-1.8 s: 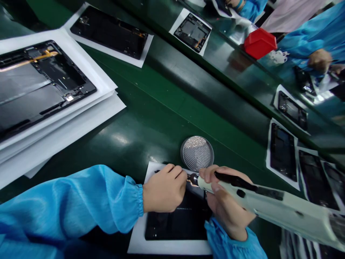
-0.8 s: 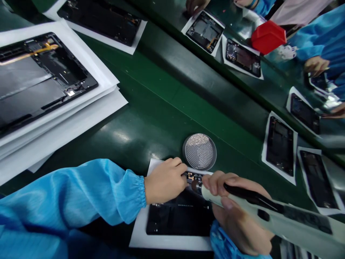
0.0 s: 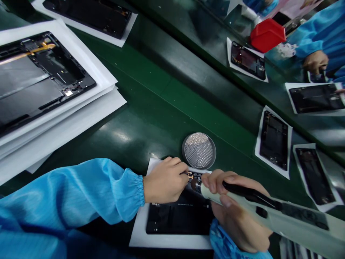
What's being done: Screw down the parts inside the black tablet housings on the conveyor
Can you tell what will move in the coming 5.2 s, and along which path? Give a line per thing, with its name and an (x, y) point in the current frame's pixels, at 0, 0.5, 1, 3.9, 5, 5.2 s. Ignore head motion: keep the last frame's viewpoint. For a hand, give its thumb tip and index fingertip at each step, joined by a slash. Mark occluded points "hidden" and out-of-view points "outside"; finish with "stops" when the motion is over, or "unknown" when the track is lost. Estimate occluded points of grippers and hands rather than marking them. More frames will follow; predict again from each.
white electric screwdriver: (275, 213) (275, 213) (275, 215) outside hidden hidden
black tablet housing on white sheet: (180, 207) (180, 207) (180, 207) (160, 53) stops
black tablet housing on white sheet: (274, 140) (274, 140) (274, 140) (274, 140) outside (217, 233)
left hand: (187, 182)/(182, 181) (185, 181)/(180, 182) (184, 182)/(180, 184) (205, 110)/(206, 104) (175, 183)/(191, 187) (162, 173)/(166, 175)
right hand: (223, 194)/(231, 182) (222, 194)/(231, 182) (222, 195)/(231, 183) (329, 170)/(330, 161) unknown

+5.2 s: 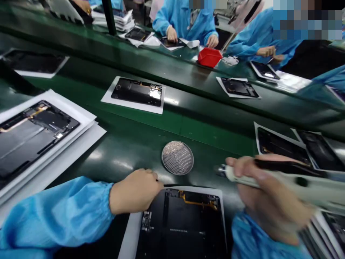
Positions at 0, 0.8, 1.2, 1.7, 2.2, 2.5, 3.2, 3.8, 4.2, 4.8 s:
white electric screwdriver: hidden (222, 155) (239, 180) (244, 208) (239, 205) (236, 203) (233, 178) (225, 169) (225, 169) (227, 199)
black tablet housing on white sheet: (182, 227) (166, 213) (173, 219) (173, 224) (171, 223) (172, 224) (174, 225) (175, 229) stops
left hand: (152, 190)/(156, 191) (174, 190)/(169, 195) (176, 191)/(173, 193) (182, 194)/(177, 194) (181, 198)/(177, 196) (181, 200)/(175, 198) (182, 202)/(180, 198) (183, 207)/(182, 198) (183, 206)/(182, 198) (183, 203)/(177, 202)

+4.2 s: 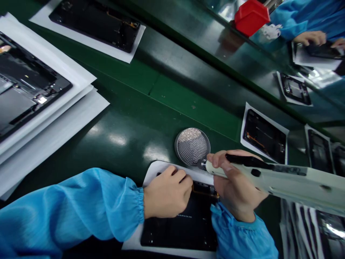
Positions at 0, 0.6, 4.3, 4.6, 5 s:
white electric screwdriver: (275, 178) (278, 218) hidden outside (325, 181)
black tablet housing on white sheet: (180, 214) (179, 214) (151, 57) stops
black tablet housing on white sheet: (265, 135) (265, 135) (146, 189) (168, 188) (175, 195)
left hand: (189, 194)/(188, 186) (190, 191)/(183, 189) (130, 230)/(121, 205) (156, 248)/(168, 225) (187, 188)/(182, 184)
right hand: (225, 163)/(235, 155) (222, 193)/(233, 183) unknown

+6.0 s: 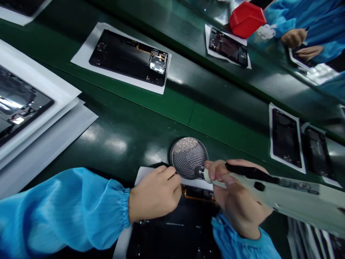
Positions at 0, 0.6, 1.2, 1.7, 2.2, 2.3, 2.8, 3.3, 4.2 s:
white electric screwdriver: (275, 193) (305, 258) (292, 253) (279, 242) (302, 241) (303, 226) (289, 211) (289, 209) (283, 240)
left hand: (179, 186)/(175, 188) (181, 188)/(179, 186) (182, 194)/(176, 192) (181, 197)/(175, 196) (180, 201)/(181, 190) (181, 201)/(182, 189) (181, 203)/(182, 191) (181, 202)/(181, 191) (179, 188)/(173, 190)
right hand: (223, 174)/(236, 165) (237, 221)/(257, 210) (222, 209)/(237, 200) (215, 203)/(227, 199) (239, 203)/(256, 195) (241, 194)/(261, 186) (226, 185)/(239, 176) (225, 182)/(238, 175) (213, 202)/(222, 193)

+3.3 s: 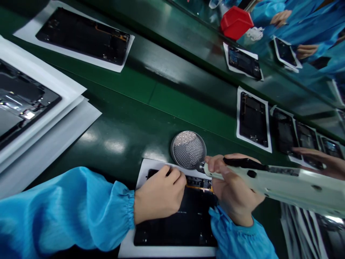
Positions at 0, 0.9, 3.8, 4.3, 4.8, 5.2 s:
white electric screwdriver: (272, 181) (267, 203) hidden (271, 172) (266, 171) (266, 170)
black tablet housing on white sheet: (177, 209) (173, 211) (145, 59) stops
black tablet housing on white sheet: (254, 119) (254, 119) (184, 214) (175, 208) stops
left hand: (182, 190)/(181, 181) (180, 177)/(174, 180) (151, 174)/(159, 172) (174, 174)/(172, 177) stops
right hand: (221, 166)/(231, 159) (211, 182)/(218, 173) unknown

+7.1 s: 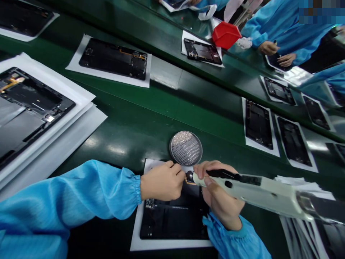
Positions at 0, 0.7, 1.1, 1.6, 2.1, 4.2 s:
white electric screwdriver: (251, 191) (260, 162) (255, 164) (254, 163) (256, 194) hidden
black tablet housing on white sheet: (175, 206) (177, 206) (177, 206) (178, 206) (176, 206) (171, 71)
left hand: (181, 182)/(175, 181) (180, 189)/(182, 180) (184, 192)/(183, 180) (182, 192)/(183, 179) (180, 183)/(175, 181) (187, 84)/(185, 80)
right hand: (204, 175)/(209, 170) (216, 154)/(225, 145) (213, 157)/(220, 146) (211, 156)/(218, 147) (213, 181)/(220, 169) unknown

